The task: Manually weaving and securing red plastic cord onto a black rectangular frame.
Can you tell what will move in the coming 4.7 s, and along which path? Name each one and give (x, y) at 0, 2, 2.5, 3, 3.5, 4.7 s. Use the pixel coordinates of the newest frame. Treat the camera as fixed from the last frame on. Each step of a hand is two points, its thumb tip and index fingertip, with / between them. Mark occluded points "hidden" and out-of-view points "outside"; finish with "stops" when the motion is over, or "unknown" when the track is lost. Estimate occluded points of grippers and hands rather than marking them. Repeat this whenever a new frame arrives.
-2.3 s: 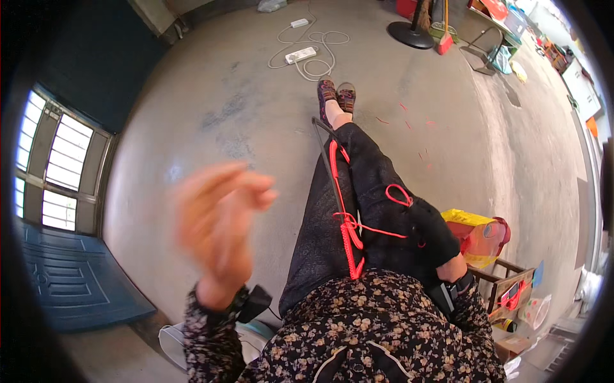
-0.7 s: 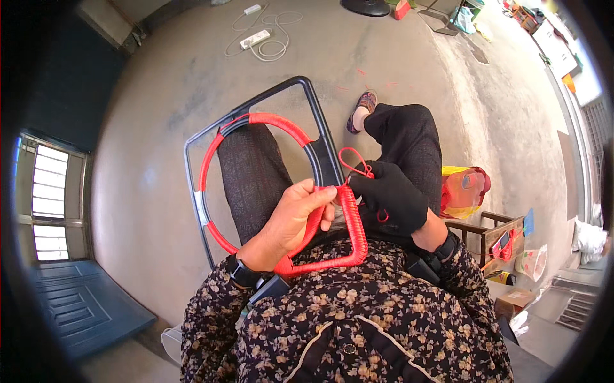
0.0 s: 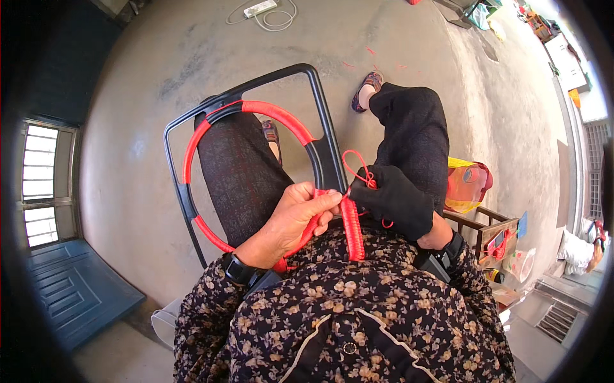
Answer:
red plastic cord: (365, 176) (390, 178) (357, 152) (377, 158) (409, 160) (320, 185)
left hand: (337, 195)/(336, 199) (325, 175)/(320, 171) (336, 183)/(332, 180) (339, 182)/(336, 180) (331, 174)/(332, 176) (307, 164)/(322, 162)
right hand: (352, 195)/(354, 198) (394, 166)/(382, 173) (361, 169)/(343, 163) (386, 140)/(376, 169) (443, 150)/(443, 139) (336, 191)/(330, 181)

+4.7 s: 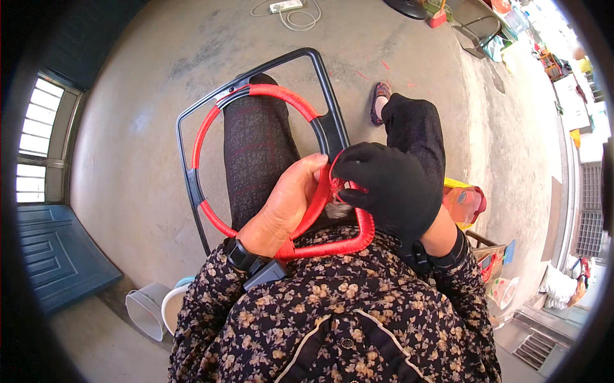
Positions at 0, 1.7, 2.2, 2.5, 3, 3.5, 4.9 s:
black rectangular frame with red-wrapped ring: (267, 160) (274, 154) (272, 158) (272, 155) (275, 155) (274, 154) (282, 153)
red plastic cord: (337, 182) (400, 137) (347, 161) (341, 157) (341, 162) (422, 162) (378, 162)
left hand: (326, 160)/(340, 161) (338, 157)/(347, 165) (348, 173)/(350, 168) (346, 172)/(347, 161) (346, 173)/(349, 155) (354, 169)/(352, 168) (348, 175)/(347, 172)
right hand: (352, 189)/(348, 179) (418, 137)/(421, 120) (373, 164)/(367, 159) (375, 163)/(368, 162) (363, 175)/(354, 171) (474, 133)/(460, 120) (353, 177)/(352, 164)

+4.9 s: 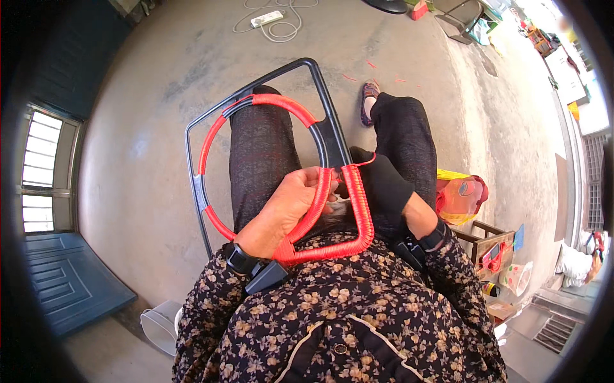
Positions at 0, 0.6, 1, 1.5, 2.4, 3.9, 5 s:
red plastic cord: (365, 163) (307, 166) (375, 161) (415, 148) (369, 149) (419, 175) (401, 184)
left hand: (335, 179)/(335, 177) (317, 169)/(313, 163) (324, 168)/(322, 160) (320, 165)/(320, 164) (334, 164)/(335, 174) (321, 170)/(325, 175) (311, 163)/(313, 169)
right hand: (342, 181)/(340, 168) (332, 161)/(320, 139) (377, 163)/(373, 160) (446, 120)/(440, 111) (378, 154)/(377, 158) (470, 176)/(469, 173) (456, 181)/(451, 181)

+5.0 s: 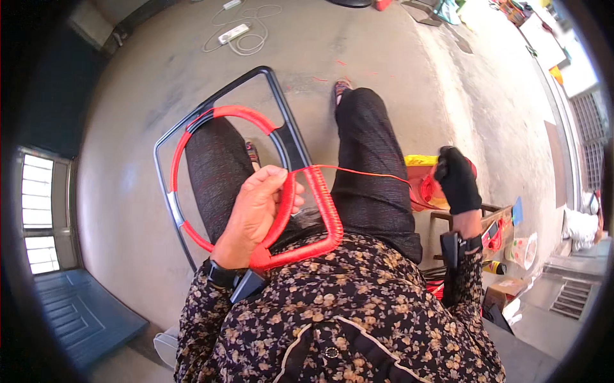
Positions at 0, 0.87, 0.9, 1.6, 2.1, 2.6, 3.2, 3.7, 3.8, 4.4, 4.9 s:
black rectangular frame with red-wrapped ring: (240, 174) (228, 179) (230, 178) (228, 179) (226, 180) (225, 180) (234, 177) stops
red plastic cord: (384, 176) (294, 150) (294, 150) (308, 133) (287, 112) (274, 128) (296, 135) (352, 148) (333, 151) (310, 154) (352, 148)
left hand: (278, 172)/(282, 177) (274, 166)/(288, 158) (275, 166)/(288, 158) (267, 168)/(272, 161) (274, 174)/(271, 166) (253, 166)/(266, 172) (302, 177)/(312, 182) (286, 167)/(289, 153) (287, 165)/(289, 152) (292, 170)/(290, 168) (288, 168)/(290, 175)
right hand: (441, 164)/(435, 165) (299, 186)/(299, 175) (300, 183)/(300, 173) (318, 134)/(310, 129) (305, 152)/(298, 149) (315, 122)/(302, 116) (319, 166)/(301, 155) (391, 133)/(389, 122) (360, 135)/(355, 121) (324, 143)/(327, 145) (380, 133)/(377, 129)

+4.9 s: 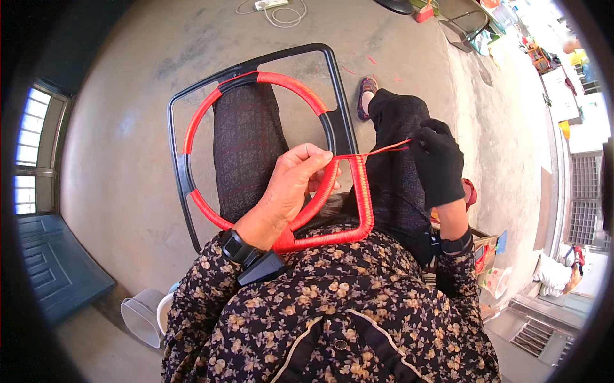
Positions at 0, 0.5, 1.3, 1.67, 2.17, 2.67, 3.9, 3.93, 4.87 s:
red plastic cord: (386, 148) (367, 137) (381, 135) (385, 148) (381, 158) (323, 141) (340, 134) stops
left hand: (325, 152)/(325, 160) (320, 153)/(327, 163) (314, 140)/(320, 141) (324, 149)/(324, 155) (323, 150)/(324, 158) (314, 149)/(309, 145) (339, 151)/(339, 152) (339, 152)/(339, 152) (323, 137)/(340, 141)
right hand: (415, 142)/(414, 137) (356, 147)/(347, 137) (403, 127)/(395, 120) (421, 124)/(418, 120) (409, 130)/(406, 131) (345, 135)/(339, 122) (354, 153)/(347, 147) (353, 154)/(346, 146) (350, 150)/(342, 144)

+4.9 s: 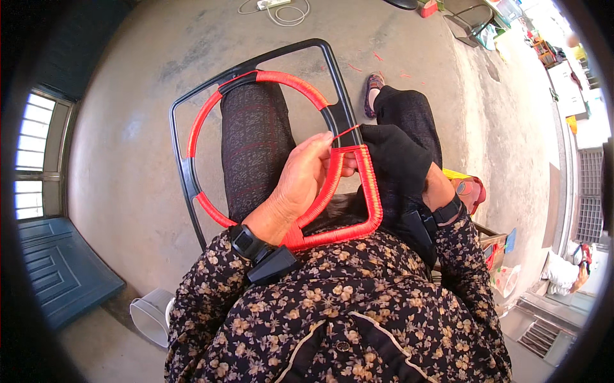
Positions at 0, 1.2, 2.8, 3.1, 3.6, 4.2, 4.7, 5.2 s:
red plastic cord: (346, 131) (376, 147) (360, 156) (353, 146) (349, 145) (332, 143) (342, 138) (341, 138)
left hand: (328, 136)/(345, 140) (333, 146)/(330, 149) (349, 146)/(341, 153) (315, 141)/(327, 144) (317, 152)/(324, 150) (308, 138)/(308, 137) (328, 141)/(333, 134) unknown
right hand: (356, 149)/(348, 143) (381, 149)/(381, 151) (374, 163)/(371, 158) (357, 148)/(355, 144) (339, 149)/(332, 142) (352, 137)/(339, 138) (352, 142)/(338, 137) (352, 145)/(340, 139)

